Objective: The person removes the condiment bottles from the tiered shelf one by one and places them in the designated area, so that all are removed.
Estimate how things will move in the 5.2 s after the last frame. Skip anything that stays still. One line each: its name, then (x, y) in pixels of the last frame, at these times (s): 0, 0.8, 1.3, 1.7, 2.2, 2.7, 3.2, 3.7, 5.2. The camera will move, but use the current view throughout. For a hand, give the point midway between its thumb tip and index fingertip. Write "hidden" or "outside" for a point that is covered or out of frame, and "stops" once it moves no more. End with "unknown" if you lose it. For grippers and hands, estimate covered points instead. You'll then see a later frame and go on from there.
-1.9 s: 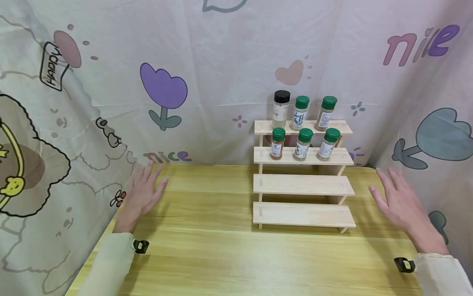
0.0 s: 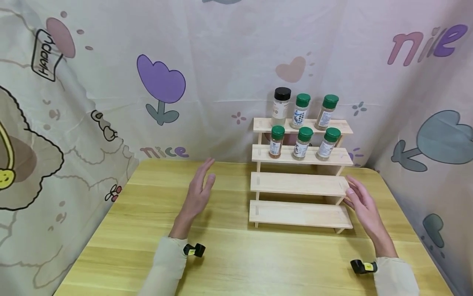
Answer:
green-capped bottle of red spice: (276, 142) (276, 142) (276, 142) (276, 142) (276, 142) (276, 142) (277, 142) (277, 142) (250, 147)
left hand: (208, 168) (233, 164) (244, 157) (254, 152) (260, 145) (270, 137) (272, 135) (275, 134) (246, 138)

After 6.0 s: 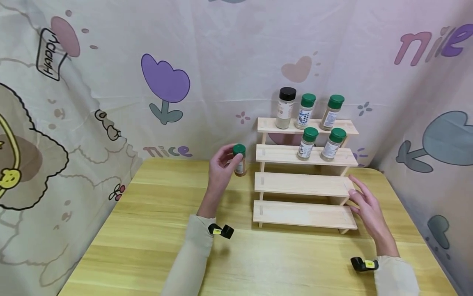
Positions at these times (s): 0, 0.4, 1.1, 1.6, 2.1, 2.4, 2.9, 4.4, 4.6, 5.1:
green-capped bottle of red spice: (239, 160) (234, 166) (229, 168) (227, 170) (225, 172) stops
left hand: (235, 151) (228, 157) (223, 161) (221, 164) (218, 166) (217, 167) (216, 167) (209, 160) (206, 158) (221, 160)

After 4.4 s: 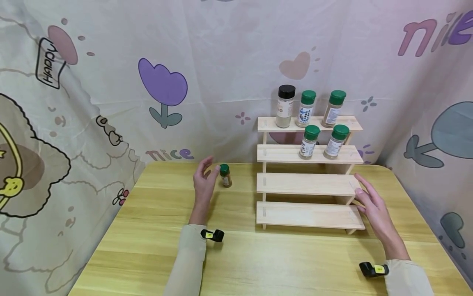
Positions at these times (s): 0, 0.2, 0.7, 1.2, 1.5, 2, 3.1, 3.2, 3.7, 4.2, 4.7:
left hand: (209, 162) (206, 160) (221, 161) (244, 163) (254, 159) (267, 153) (293, 138) (296, 137) (305, 133) (312, 130) (312, 133)

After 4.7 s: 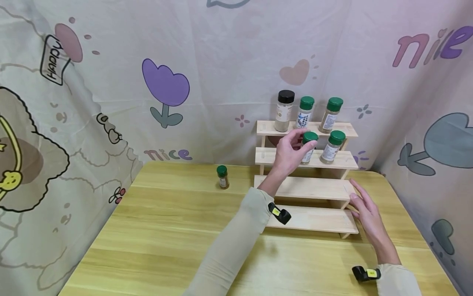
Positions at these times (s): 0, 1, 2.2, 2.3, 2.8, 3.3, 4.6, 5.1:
green-capped bottle of greyish spice: (307, 148) (302, 154) (273, 162) (270, 165) (255, 173) (239, 173) (209, 168) (205, 171)
left hand: (310, 136) (304, 141) (273, 152) (269, 154) (251, 162) (235, 164) (203, 159) (198, 162)

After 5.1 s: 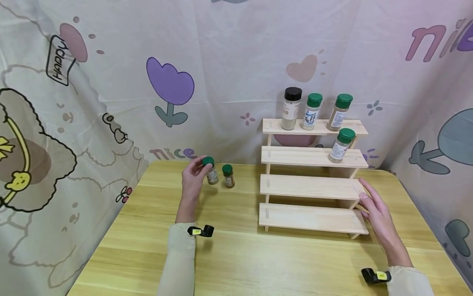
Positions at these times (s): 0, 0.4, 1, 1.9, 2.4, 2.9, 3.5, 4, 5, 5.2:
left hand: (203, 161) (202, 165) (202, 168) (202, 168) (195, 163) (194, 156) (208, 157) (225, 162) (265, 171) (270, 169)

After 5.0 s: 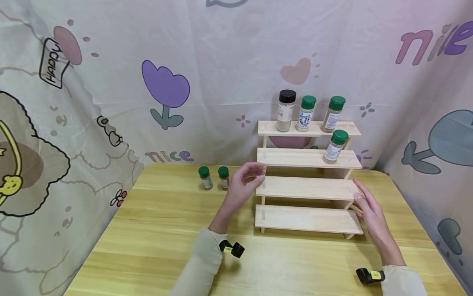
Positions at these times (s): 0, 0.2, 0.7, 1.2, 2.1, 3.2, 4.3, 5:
green-capped bottle of beige spice: (335, 146) (335, 146) (335, 146) (335, 146) (335, 146) (336, 146) (324, 159) (310, 174)
left hand: (260, 172) (266, 170) (286, 162) (304, 154) (331, 139) (340, 134) (327, 147) (311, 163)

